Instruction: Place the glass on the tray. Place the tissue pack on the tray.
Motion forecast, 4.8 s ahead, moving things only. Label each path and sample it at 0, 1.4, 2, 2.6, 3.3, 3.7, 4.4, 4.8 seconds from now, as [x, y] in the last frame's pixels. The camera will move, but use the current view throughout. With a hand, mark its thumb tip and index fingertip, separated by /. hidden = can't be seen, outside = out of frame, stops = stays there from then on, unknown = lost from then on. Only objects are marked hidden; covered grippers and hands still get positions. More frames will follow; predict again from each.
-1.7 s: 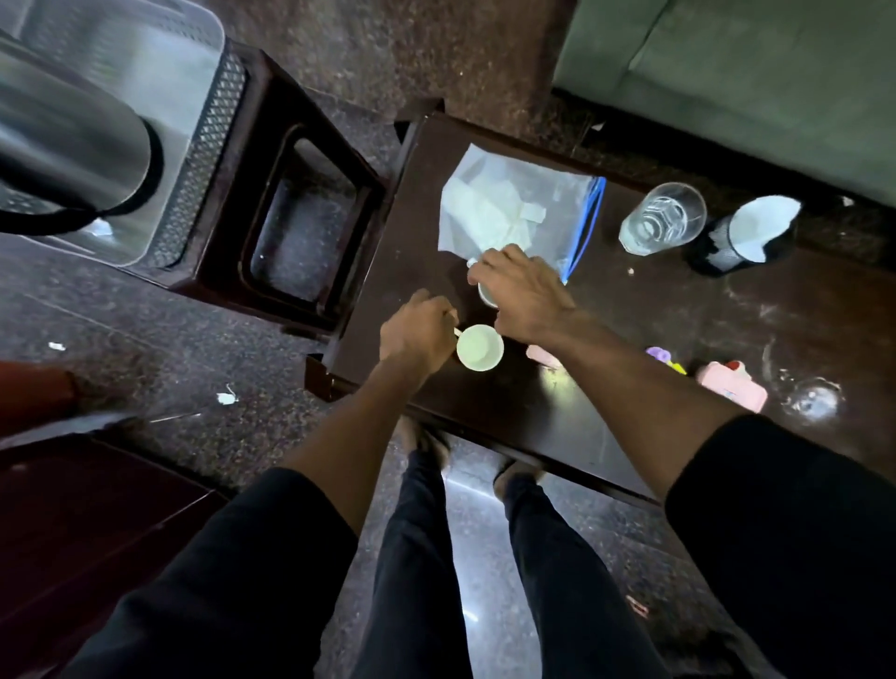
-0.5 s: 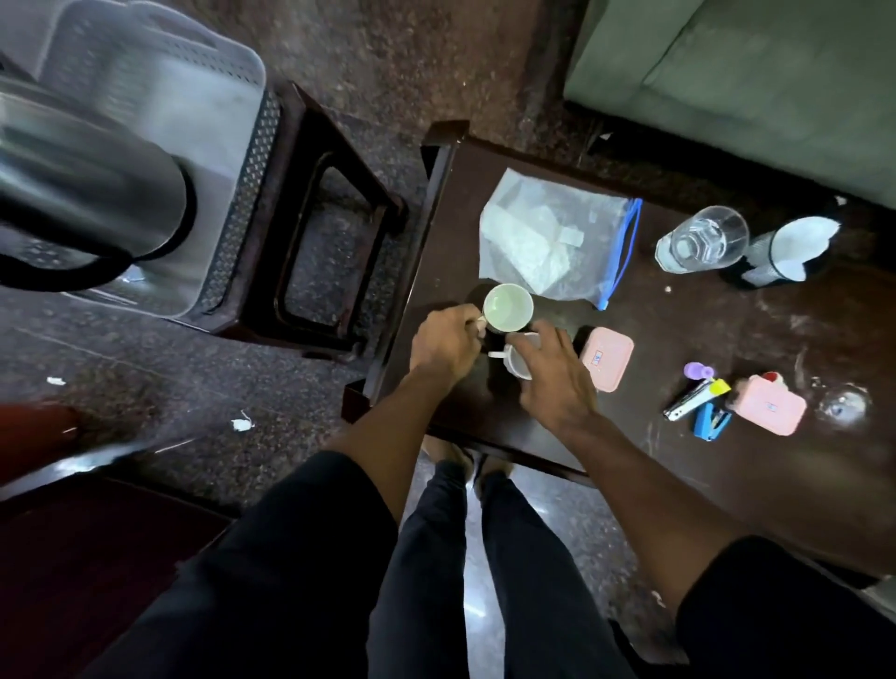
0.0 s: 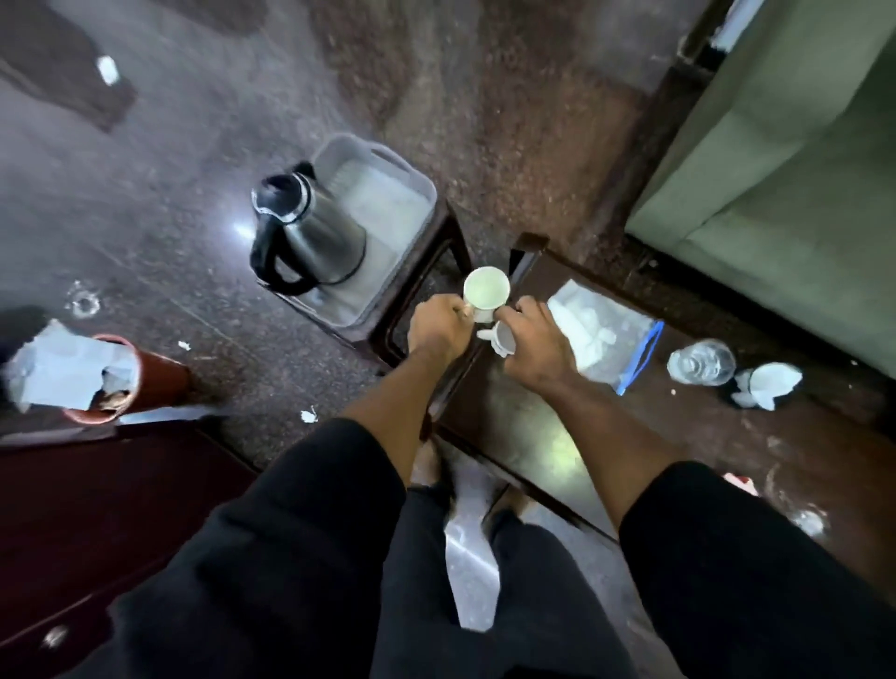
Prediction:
pale green-white mug: [486, 290] [340, 168] [337, 172] [337, 172] [337, 172] [337, 172] [337, 172] [345, 172]
white mug: [504, 337] [377, 198] [364, 191] [364, 191] [364, 191] [364, 191] [365, 185] [388, 200]
steel kettle with black lid: [308, 231] [308, 231] [308, 231] [317, 224] [304, 240] [309, 241] [311, 257] [311, 257]
left hand: [468, 311]/[469, 317] [326, 177]/[333, 169] [244, 177]/[263, 179] [246, 255]/[263, 254] [220, 233]/[262, 248] [233, 240]/[253, 257] [273, 133]/[269, 144] [335, 185]/[363, 153]
right hand: [514, 361]/[501, 326] [382, 221]/[381, 180] [293, 246]/[314, 220] [244, 253]/[326, 218] [291, 253]/[292, 186] [290, 257]/[300, 191] [351, 190]/[369, 180] [366, 211]/[396, 186]

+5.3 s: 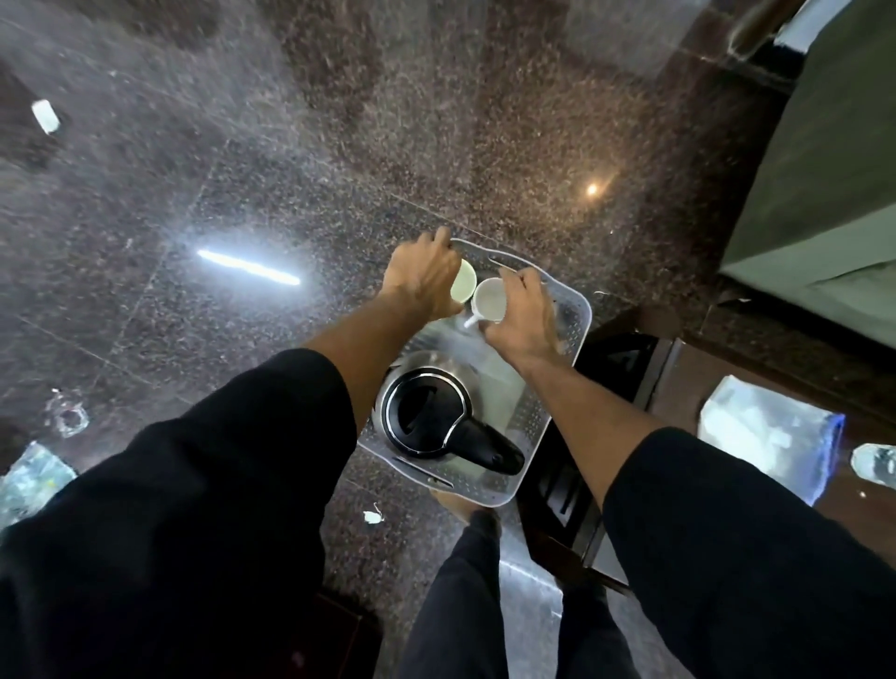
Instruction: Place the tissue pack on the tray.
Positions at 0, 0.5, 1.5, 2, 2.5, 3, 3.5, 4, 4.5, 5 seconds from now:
clear zip bag of tissues: [770, 435] [770, 435] [770, 435] [770, 435] [760, 442] [773, 422] [739, 426] [728, 447] [730, 448] [733, 471]
left hand: [468, 304]/[448, 253] [463, 298]/[460, 245] [834, 463]/[825, 445] [799, 459]/[801, 446] [774, 424]/[766, 392] [759, 414]/[735, 407] [723, 417]/[691, 397] [696, 416]/[668, 401] [698, 455]/[683, 417] [698, 450]/[690, 448]
right hand: [484, 323]/[500, 277] [483, 296]/[489, 284] [826, 472]/[823, 443] [817, 501]/[805, 492] [778, 487]/[796, 492] [782, 462]/[797, 475] [773, 462]/[792, 467] [776, 473]/[775, 458] [771, 474]/[763, 449] [768, 471]/[771, 463]

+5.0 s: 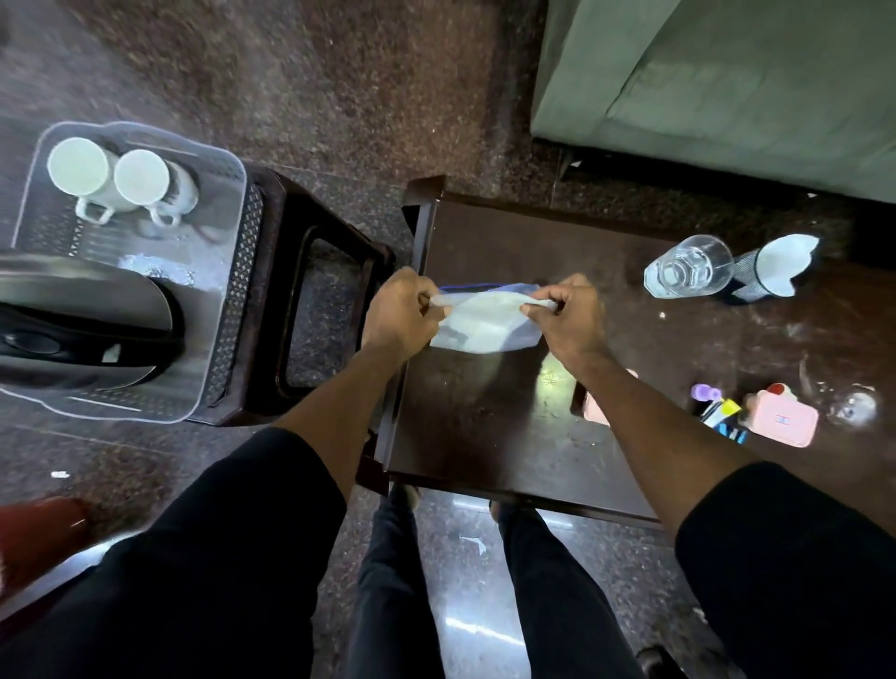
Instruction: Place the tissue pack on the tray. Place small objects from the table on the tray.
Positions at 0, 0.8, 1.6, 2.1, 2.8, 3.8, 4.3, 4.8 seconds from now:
clear zip bag of tissues: [484, 318] [324, 249] [155, 233] [171, 223] [180, 238] [197, 249] stops
small pink box: [596, 406] [596, 406] [596, 406] [596, 406] [596, 406] [596, 406] [611, 394] [617, 396]
left hand: [443, 306]/[432, 305] [264, 269]/[244, 231] [208, 285]/[181, 284] [190, 279]/[188, 267] [209, 268]/[204, 267] [601, 359]/[617, 355] [685, 430]/[700, 396] [705, 421]/[709, 390]
right hand: [526, 308]/[529, 299] [374, 243]/[392, 195] [195, 192]/[164, 168] [217, 190]/[183, 158] [223, 235]/[206, 213] [650, 367]/[640, 351] [767, 446]/[787, 411] [764, 451]/[806, 423]

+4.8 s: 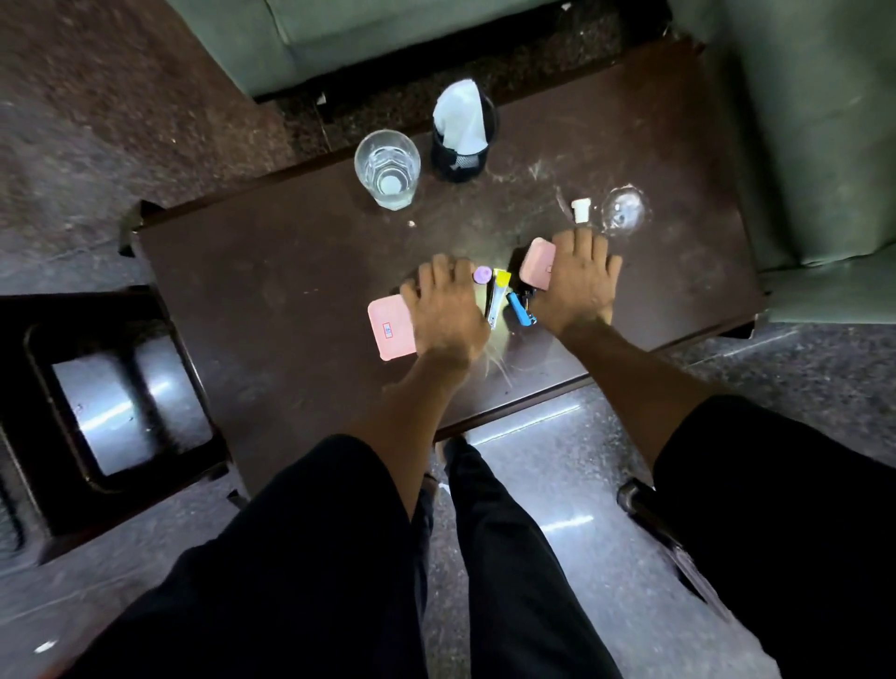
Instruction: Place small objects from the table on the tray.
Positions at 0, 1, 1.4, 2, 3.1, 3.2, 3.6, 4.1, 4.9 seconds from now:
small pink box: [393, 326] [213, 345] outside outside outside outside outside stops
small pink box: [540, 263] [291, 309] outside outside outside outside outside stops
left hand: [471, 307]/[464, 275] [250, 364]/[183, 334] outside outside outside outside outside [213, 314]/[220, 289] [507, 308]/[493, 286]
right hand: [544, 301]/[563, 256] [296, 348]/[304, 296] [12, 427]/outside outside outside outside outside [277, 337]/[271, 312] [514, 310]/[540, 286]

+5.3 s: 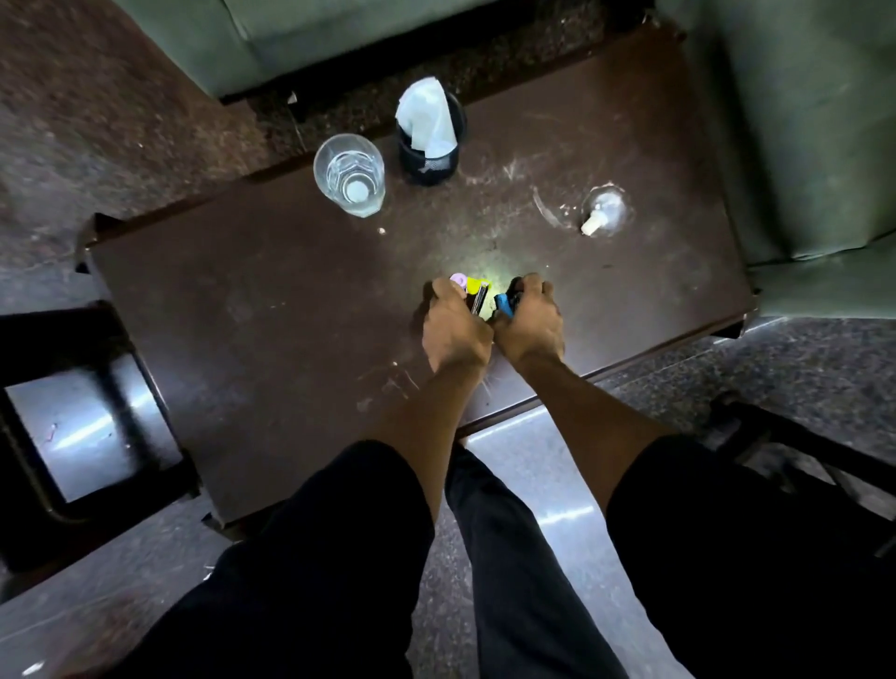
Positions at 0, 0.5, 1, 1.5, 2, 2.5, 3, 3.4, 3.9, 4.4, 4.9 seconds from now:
silver and yellow nail clippers: [479, 295] [397, 309] outside outside outside outside outside outside stops
small blue stapler: [505, 304] [437, 316] outside outside outside outside outside outside outside outside outside
left hand: [472, 315]/[457, 297] [374, 330]/[370, 314] outside outside outside outside outside outside outside outside [128, 295]/[157, 286]
right hand: [499, 315]/[519, 291] [424, 325]/[444, 301] outside outside outside outside outside outside outside outside [243, 308]/[242, 300]

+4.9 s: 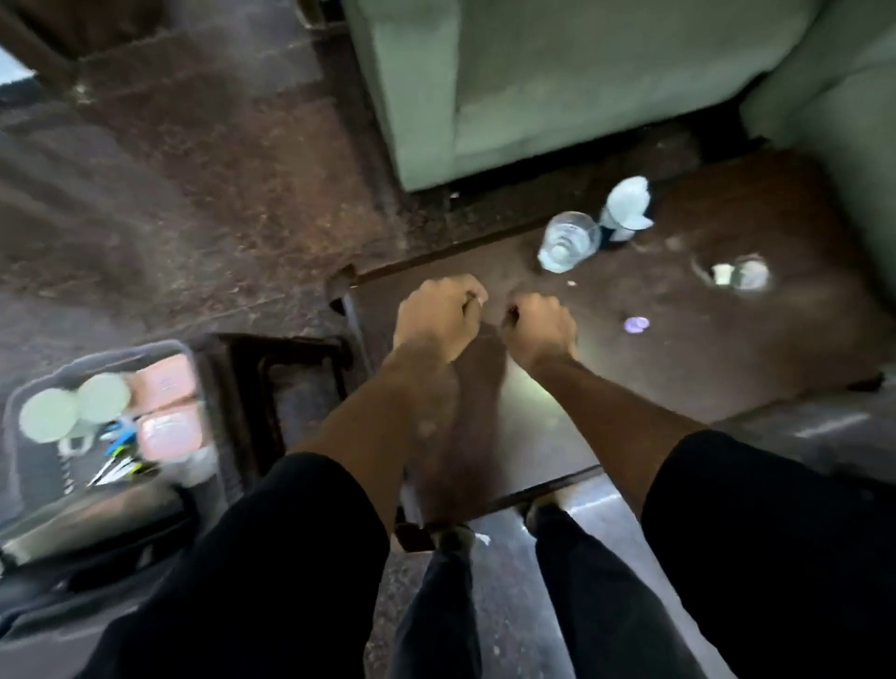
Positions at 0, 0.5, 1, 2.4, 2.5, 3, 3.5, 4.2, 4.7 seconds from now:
steel kettle with black lid: [91, 539] [91, 539] [91, 539] [91, 539] [91, 539] [1, 597] [30, 575] [39, 566] [39, 566]
small purple bottle: [636, 325] [649, 311] [663, 297] [208, 486] [200, 500] [172, 518] [173, 554] [193, 532] [196, 533]
small white-capped bottle: [722, 274] [722, 274] [711, 278] [237, 450] [206, 468] [189, 471] [196, 483] [204, 499] [207, 499]
left hand: [474, 301]/[485, 298] [671, 336]/[665, 309] [657, 300]/[659, 291] [210, 484]/[202, 474] [206, 504]/[197, 485] [186, 505]/[161, 502] [175, 550]/[148, 550] [194, 532]/[182, 521] [198, 538]/[179, 519]
right hand: [512, 323]/[506, 319] [703, 319]/[700, 325] [715, 288]/[708, 277] [235, 461]/[223, 453] [206, 483]/[191, 471] [189, 482]/[165, 477] [206, 479]/[182, 488] [199, 521]/[194, 503] [202, 504]/[191, 501]

